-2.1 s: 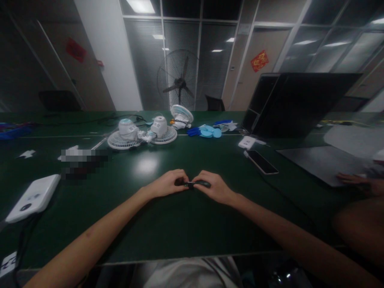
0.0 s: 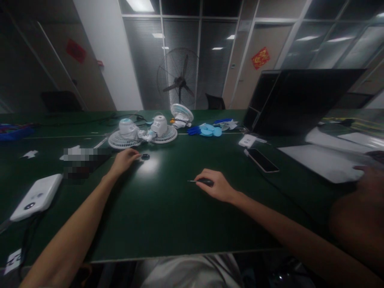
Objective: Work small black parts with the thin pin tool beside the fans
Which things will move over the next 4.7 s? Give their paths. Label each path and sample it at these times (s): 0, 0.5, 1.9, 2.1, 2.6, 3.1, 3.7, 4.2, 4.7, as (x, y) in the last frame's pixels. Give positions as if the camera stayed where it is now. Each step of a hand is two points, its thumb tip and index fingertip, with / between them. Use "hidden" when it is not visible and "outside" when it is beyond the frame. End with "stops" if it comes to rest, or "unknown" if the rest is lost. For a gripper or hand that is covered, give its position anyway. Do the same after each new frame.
thin pin tool with black handle: (203, 182) (203, 181) (202, 183) (202, 183) (201, 182) (200, 184) (203, 178) (207, 174) (207, 174)
small black part: (145, 157) (145, 157) (180, 179) (180, 180) (180, 180) (183, 182) (182, 181) (186, 182) (162, 160)
left hand: (142, 156)/(139, 156) (147, 156)/(145, 155) (185, 186)/(187, 182) (186, 186)/(187, 183) (187, 186)/(187, 183) (190, 189)/(189, 186) (189, 189)/(191, 180) (190, 190)/(197, 180) (162, 163)/(168, 161)
right hand: (198, 184)/(196, 182) (198, 184)/(196, 182) (199, 185)/(197, 182) (198, 185)/(196, 183) (197, 186)/(194, 183) (196, 187)/(193, 184) (200, 179)/(197, 178) (202, 174)/(200, 173) (202, 175)/(200, 173)

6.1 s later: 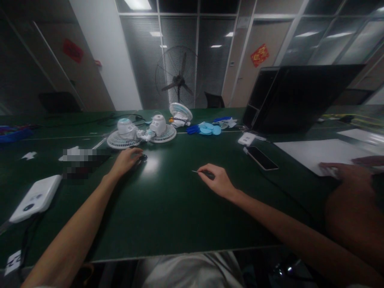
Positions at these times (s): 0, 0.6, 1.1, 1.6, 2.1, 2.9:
thin pin tool with black handle: (205, 173) (204, 174) (204, 173) (202, 180) stops
small black part: (143, 158) (143, 157) (143, 158) (178, 176) (180, 178) (182, 181)
left hand: (142, 156)/(143, 152) (142, 157)/(144, 156) (145, 158)/(145, 157) (182, 180)/(184, 176) (186, 184)/(189, 179) (187, 188)/(192, 180)
right hand: (201, 174)/(198, 173) (200, 174)/(198, 173) (200, 174)/(198, 173) (197, 183)/(195, 180) (197, 183)/(195, 181) (195, 186)/(191, 182)

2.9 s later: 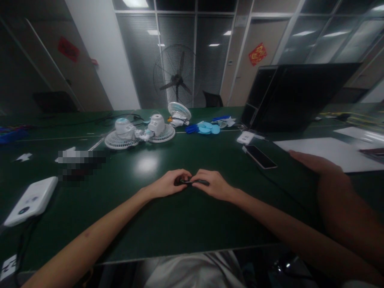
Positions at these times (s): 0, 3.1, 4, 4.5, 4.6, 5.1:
small black part: (181, 181) (132, 156) (134, 156) (136, 156) (140, 157) (178, 177)
left hand: (187, 187)/(191, 180) (131, 153)/(129, 151) (135, 155)/(134, 153) (137, 155)/(136, 155) (142, 158)/(141, 157) (183, 181)/(185, 179)

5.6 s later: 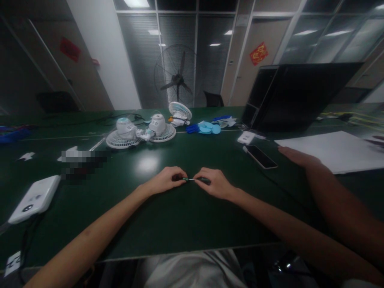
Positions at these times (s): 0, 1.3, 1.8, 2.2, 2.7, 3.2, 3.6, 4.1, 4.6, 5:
thin pin tool with black handle: (200, 180) (205, 170) (205, 171) stops
small black part: (179, 178) (188, 178) (153, 159) (142, 157) (143, 157) (142, 158) (142, 159) (143, 160) (143, 159) (151, 158)
left hand: (185, 183)/(188, 180) (191, 185)/(195, 183) (155, 161)/(156, 157) (137, 154)/(142, 152) (140, 156)/(142, 153) (144, 155)/(142, 149) (144, 156)/(142, 149) (145, 157)/(144, 151) (145, 157)/(142, 157) (152, 160)/(153, 159)
right hand: (197, 182)/(194, 180) (201, 170)/(199, 169) (201, 171)/(198, 170) stops

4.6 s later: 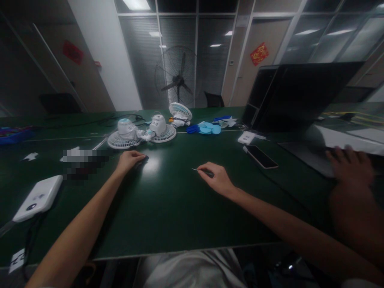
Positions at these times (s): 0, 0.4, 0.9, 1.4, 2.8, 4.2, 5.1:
thin pin tool with black handle: (205, 171) (203, 172) (201, 177) stops
small black part: (144, 159) (151, 158) (181, 176) (180, 176) (151, 156) (131, 150) (133, 151)
left hand: (146, 157)/(143, 158) (153, 160)/(154, 159) (182, 180)/(185, 180) (185, 181)/(186, 177) (150, 156)/(150, 156) (131, 153)/(132, 152) (135, 154)/(135, 155)
right hand: (200, 172)/(198, 171) (199, 173)/(197, 172) (197, 179)/(195, 178) (197, 180)/(195, 179) (199, 177)/(196, 175) stops

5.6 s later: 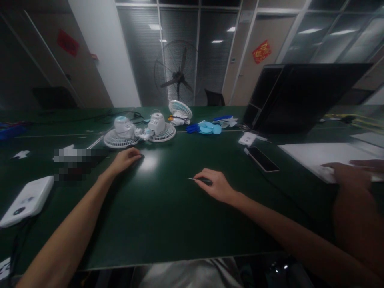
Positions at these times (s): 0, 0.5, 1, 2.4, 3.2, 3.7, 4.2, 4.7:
thin pin tool with black handle: (203, 180) (202, 179) (202, 178) (191, 173) (194, 170) (197, 167) stops
small black part: (140, 157) (139, 156) (145, 152) (170, 172) (173, 173) (176, 171) (152, 154) (140, 151)
left hand: (141, 158)/(141, 155) (146, 157)/(144, 158) (146, 153)/(149, 153) (173, 177)/(179, 165) (166, 175)/(174, 163) (169, 173)/(180, 167) (146, 155)/(153, 153) (132, 147)/(131, 145)
right hand: (198, 182)/(194, 179) (198, 181)/(194, 178) (198, 179)/(193, 178) (187, 175)/(183, 174) (190, 171)/(186, 171) (193, 168)/(189, 168) stops

